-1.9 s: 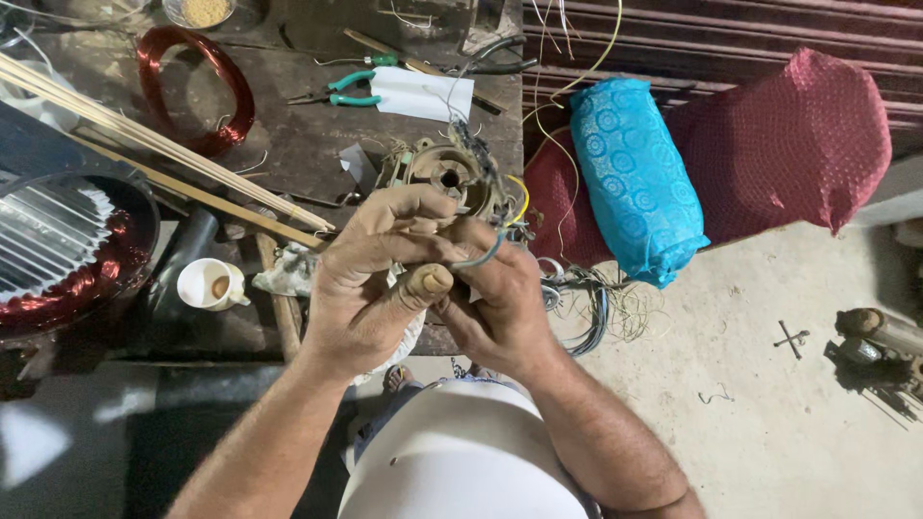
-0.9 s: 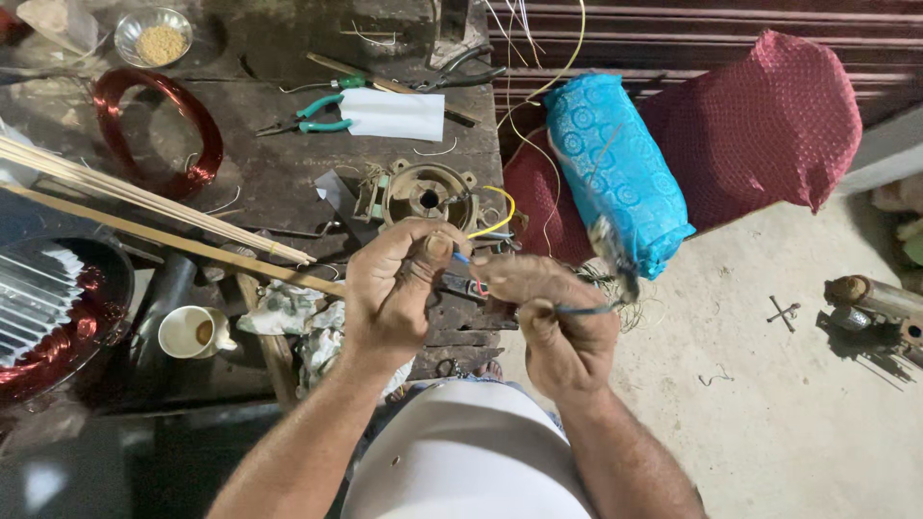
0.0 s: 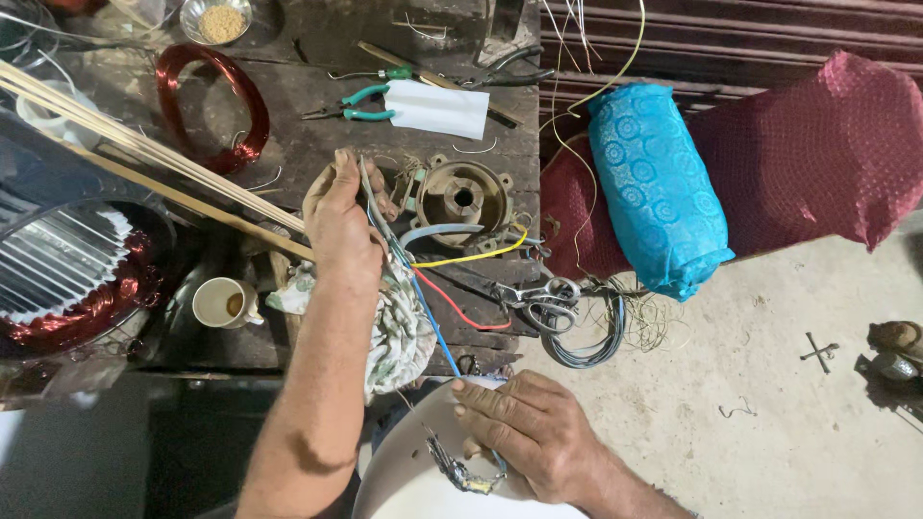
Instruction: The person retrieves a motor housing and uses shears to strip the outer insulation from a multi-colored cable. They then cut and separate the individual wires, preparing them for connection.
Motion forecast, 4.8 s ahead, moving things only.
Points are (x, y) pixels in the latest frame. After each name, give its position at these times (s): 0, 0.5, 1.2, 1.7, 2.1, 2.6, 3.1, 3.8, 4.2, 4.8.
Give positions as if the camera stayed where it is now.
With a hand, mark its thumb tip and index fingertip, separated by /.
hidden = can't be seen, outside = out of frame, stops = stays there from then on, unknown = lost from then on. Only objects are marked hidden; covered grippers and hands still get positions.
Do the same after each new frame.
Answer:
grey cable with blue, red and yellow wires: (405, 262) (358, 239) (364, 222) (369, 230) (364, 237) (371, 239) (377, 234) (379, 231) (383, 223) (407, 238)
left hand: (343, 153)/(362, 169) (275, 164)/(304, 175) (276, 158)/(299, 170) (285, 192)/(325, 192) (365, 281)/(375, 267) (353, 289)/(379, 267) (358, 274)/(380, 269) (352, 264)/(364, 260) (348, 248)/(361, 249) (360, 273)/(373, 268)
right hand: (464, 453)/(465, 410) (485, 379)/(460, 339) (459, 234)/(467, 203) (413, 233)/(420, 224) (406, 235)/(415, 227) (411, 231)/(420, 221) (415, 220)/(425, 211) (416, 215)/(429, 210) (431, 203)/(433, 200) (482, 201)/(485, 194)

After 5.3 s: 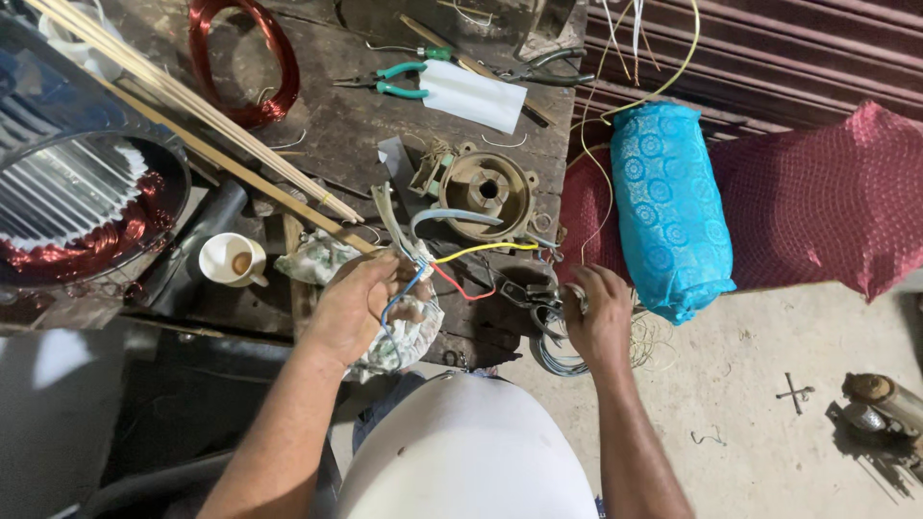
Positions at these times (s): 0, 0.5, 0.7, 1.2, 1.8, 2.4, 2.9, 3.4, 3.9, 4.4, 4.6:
grey cable with blue, red and yellow wires: (428, 264) (427, 269) (433, 269) (407, 256) (400, 257) (440, 258) (465, 255) (481, 265) (367, 262) (352, 266) (368, 270)
large metal shears: (519, 294) (525, 322) (524, 346) (529, 369) (591, 371) (517, 306) (510, 286) (526, 298) (547, 310) (522, 322) (510, 316)
left hand: (386, 254)/(413, 264) (420, 280)/(417, 274) (422, 286)/(411, 257) (414, 260)/(385, 236) (402, 264)/(389, 244) (439, 274)/(429, 253) (467, 284)/(457, 265) (472, 297)/(458, 266) (376, 287)/(357, 253) (350, 281)/(343, 253) (372, 287)/(365, 260)
right hand: (567, 285)/(578, 266) (568, 339)/(557, 344) (591, 352)/(559, 370) (570, 414)/(565, 395) (579, 418)/(583, 414) (512, 358)/(550, 316) (518, 349)/(546, 289) (530, 330)/(557, 315) (529, 353)/(552, 362) (510, 358)/(537, 363) (496, 366)/(527, 348)

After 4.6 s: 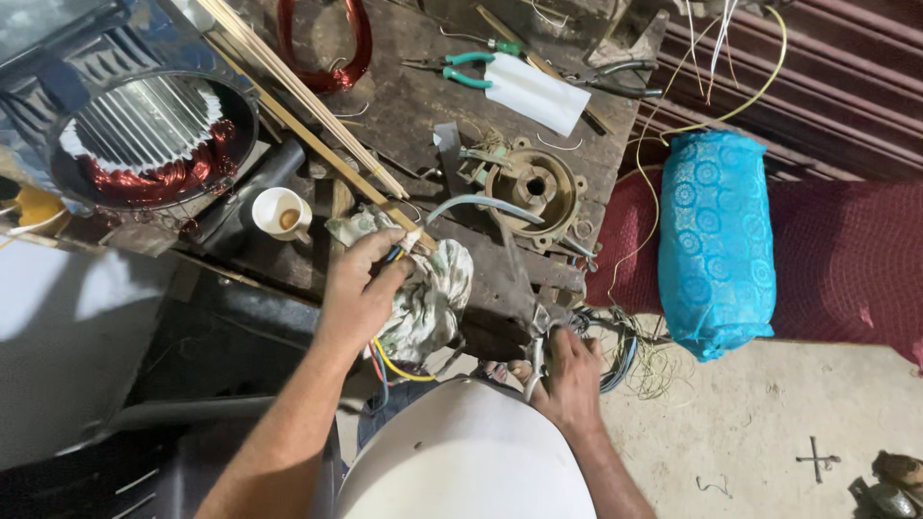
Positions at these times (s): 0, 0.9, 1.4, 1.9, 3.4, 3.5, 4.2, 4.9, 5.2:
grey cable with blue, red and yellow wires: (408, 244) (450, 266) (438, 278) (436, 264) (463, 284) (460, 283) (473, 233) (539, 217) (549, 215)
large metal shears: (537, 314) (498, 300) (506, 297) (500, 288) (558, 305) (558, 304) (567, 280) (646, 152) (644, 122)
left hand: (409, 261)/(407, 234) (447, 310)/(454, 284) (450, 308)/(454, 291) (442, 299)/(441, 281) (445, 296)/(476, 293) (445, 298)/(472, 294) (488, 245)/(483, 239) (557, 225)/(538, 185) (570, 227)/(558, 197)
right hand: (514, 363)/(547, 351) (476, 349)/(525, 310) (492, 352)/(532, 306) (499, 333)/(530, 309) (543, 351)/(564, 347) (543, 347)/(562, 344) (561, 319)/(576, 310) (674, 174)/(705, 114) (695, 131)/(704, 69)

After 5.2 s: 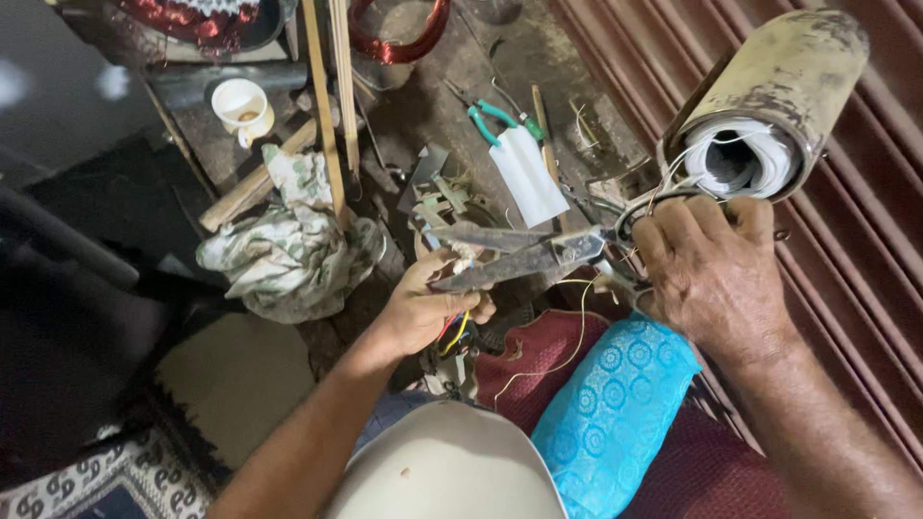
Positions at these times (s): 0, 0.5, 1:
grey cable with blue, red and yellow wires: (461, 274) (471, 295) (470, 298)
large metal shears: (577, 248) (549, 252) (538, 256)
left hand: (470, 295)/(480, 265) (480, 306)/(490, 293) (482, 305)/(495, 308)
right hand: (612, 284)/(645, 237) (616, 255)/(612, 231) (596, 262)/(602, 246)

